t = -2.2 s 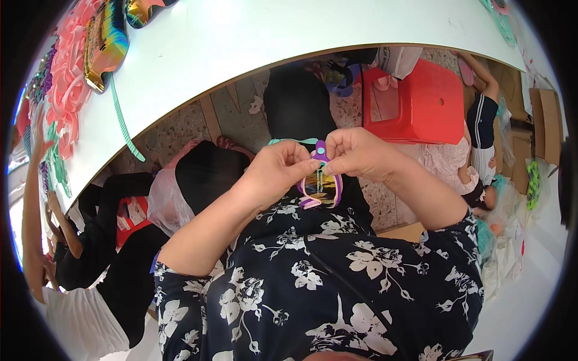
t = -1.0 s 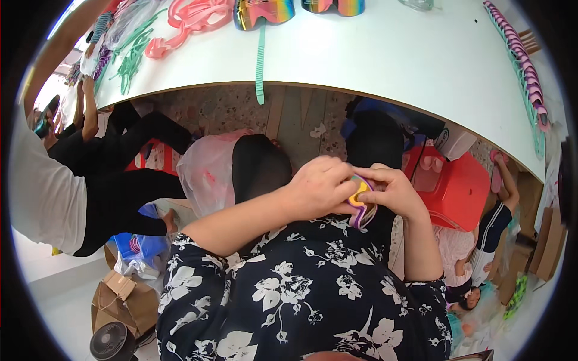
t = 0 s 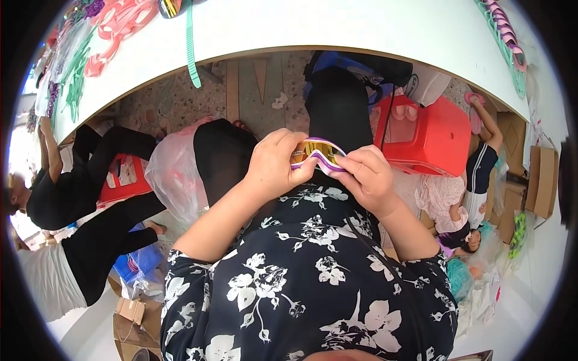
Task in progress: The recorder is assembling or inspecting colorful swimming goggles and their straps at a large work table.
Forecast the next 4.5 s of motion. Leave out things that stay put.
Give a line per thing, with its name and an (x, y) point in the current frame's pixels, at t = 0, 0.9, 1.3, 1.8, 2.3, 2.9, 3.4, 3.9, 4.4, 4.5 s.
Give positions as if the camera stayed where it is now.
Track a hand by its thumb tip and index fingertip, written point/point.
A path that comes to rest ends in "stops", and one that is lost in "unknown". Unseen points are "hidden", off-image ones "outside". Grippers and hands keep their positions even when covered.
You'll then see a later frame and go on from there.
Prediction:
assembled purple and pink goggles with green strap: (318, 154) (322, 167) (322, 170) (328, 166) (330, 163) (321, 176) (317, 175) (322, 172) (311, 168) (305, 171)
left hand: (314, 161)/(304, 139) (310, 187)/(308, 169) (314, 185)/(307, 171) (324, 180)/(318, 153) (317, 165)/(315, 155) (310, 202)/(311, 158) (313, 197)/(308, 161) (313, 183)/(310, 158) (296, 175)/(301, 146) (284, 168)/(298, 142)
right hand: (335, 176)/(339, 160) (335, 182)/(330, 159) (328, 184)/(330, 161) (327, 183)/(331, 153) (325, 183)/(324, 155) (331, 201)/(329, 161) (327, 193)/(326, 163) (319, 180)/(328, 160) (322, 174)/(327, 147) (338, 142)/(334, 114)

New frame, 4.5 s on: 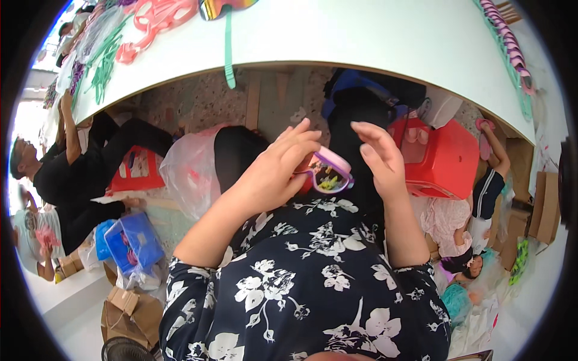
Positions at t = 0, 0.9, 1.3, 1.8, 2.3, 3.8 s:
assembled purple and pink goggles with green strap: (325, 172) (521, 128) (523, 93) (522, 92) (527, 84) (527, 84)
left hand: (303, 172)/(319, 148) (335, 162)/(341, 133) (335, 156)/(332, 138) (339, 157)/(333, 144) (328, 163)/(323, 161) (271, 154)/(269, 146)
right hand: (355, 153)/(353, 128) (534, 138)/(535, 132) (535, 108)/(536, 109) (527, 103)/(528, 99) (513, 81)/(516, 77) outside

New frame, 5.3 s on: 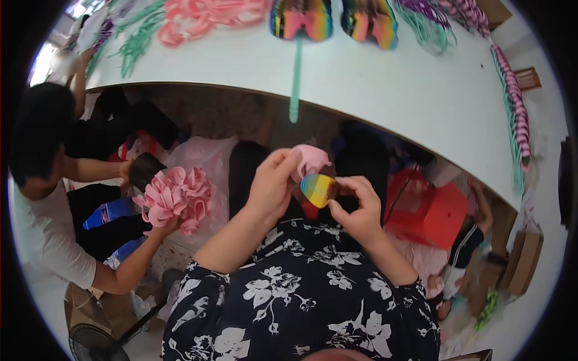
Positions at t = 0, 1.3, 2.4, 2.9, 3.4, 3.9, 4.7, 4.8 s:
rainbow mirrored lens: (319, 190) (332, 189) (321, 204) (317, 205) (317, 210) (317, 207) (308, 202) (308, 202)
pink silicone goggle gasket: (310, 160) (324, 177) (304, 200) (300, 202) (312, 208) (311, 204) (303, 204) (303, 204)
left hand: (295, 152)/(301, 158) (312, 185)/(321, 169) (319, 226)/(327, 190) (317, 227)/(326, 190) (311, 227)/(321, 192) (309, 218)/(317, 185) (305, 224)/(313, 186) (305, 224)/(313, 187)
right hand: (332, 201)/(338, 180) (339, 205)/(348, 186) (332, 217)/(337, 199) (332, 218)/(336, 197) (340, 209)/(331, 196) (336, 212)/(332, 200) (322, 233)/(332, 202) (322, 232)/(331, 201)

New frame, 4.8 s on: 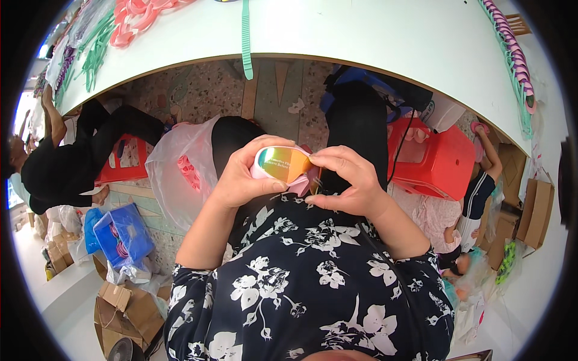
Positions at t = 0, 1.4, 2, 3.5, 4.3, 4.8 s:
rainbow mirrored lens: (287, 165) (304, 174) (301, 167) (308, 146) (327, 161) (328, 161)
pink silicone goggle gasket: (282, 168) (306, 178) (306, 177) (309, 150) (331, 168) (332, 168)
left hand: (287, 191)/(290, 147) (296, 181)/(288, 154) (286, 172)/(278, 151) (305, 157)/(287, 138) (327, 181)/(305, 148) (324, 177)/(305, 148)
right hand: (311, 197)/(313, 160) (338, 156)/(320, 154) (353, 168)/(330, 161) (337, 173)/(329, 153) (324, 173)/(326, 154) (321, 173)/(323, 156)

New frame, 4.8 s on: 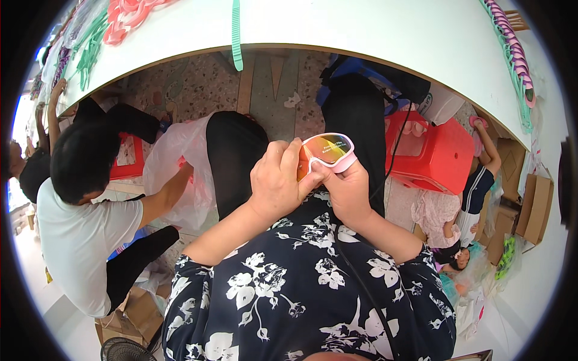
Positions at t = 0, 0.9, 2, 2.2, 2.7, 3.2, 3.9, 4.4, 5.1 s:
rainbow mirrored lens: (322, 153) (325, 155) (325, 170) (328, 173) (319, 172) (313, 170) (311, 140) (295, 137) (284, 133)
pink silicone goggle gasket: (327, 161) (328, 163) (320, 174) (323, 175) (317, 174) (308, 173) (297, 145) (285, 141) (275, 139)
left hand: (319, 170)/(298, 140) (327, 178)/(302, 143) (314, 180)/(305, 157) (313, 181)/(307, 158) (310, 172)/(309, 152) (286, 135)/(293, 144) (317, 147)/(320, 129) (305, 147)/(307, 140) (293, 146)/(295, 138)
right hand: (315, 165)/(317, 148) (317, 166)/(318, 151) (320, 185)/(320, 156) (326, 184)/(324, 159) (316, 184)/(320, 154) (309, 181)/(318, 153) (315, 164)/(326, 137) (348, 68)/(350, 54) outside

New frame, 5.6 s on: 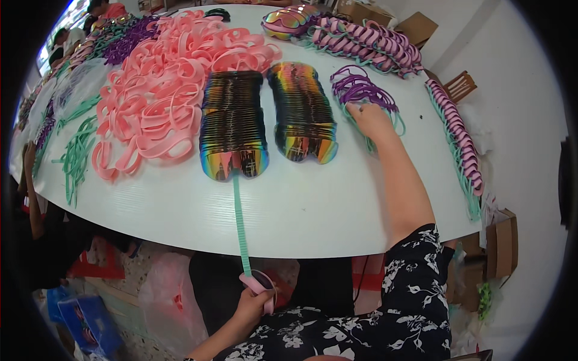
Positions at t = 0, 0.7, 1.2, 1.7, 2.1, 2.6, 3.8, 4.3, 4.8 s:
rainbow mirrored lens: (265, 282) (267, 296) (266, 295) (267, 297) (269, 299) (270, 303) (269, 301) (270, 303) (316, 308)
pink silicone goggle gasket: (256, 287) (258, 299) (257, 299) (259, 301) (261, 304) (263, 309) (261, 307) (262, 308) (304, 312)
purple goggle frame with green strap: (359, 96) (363, 110) (371, 112) (372, 113) (441, 181) (457, 148) (402, 164) (456, 172) (364, 303)
left hand: (271, 292)/(273, 284) (276, 305)/(276, 296) (275, 304)/(276, 296) (275, 307)/(276, 298) (278, 309)/(279, 299) (280, 314)/(281, 303) (278, 312)/(279, 300) (279, 313)/(279, 301) (325, 323)/(326, 310)
right hand: (349, 106)/(362, 113) (382, 97)/(369, 110) (395, 111)/(389, 111) (385, 106)/(381, 105) (461, 179)/(456, 170) (475, 146)/(468, 141) (413, 167)/(416, 165) (469, 170)/(460, 171) (384, 314)/(381, 303)

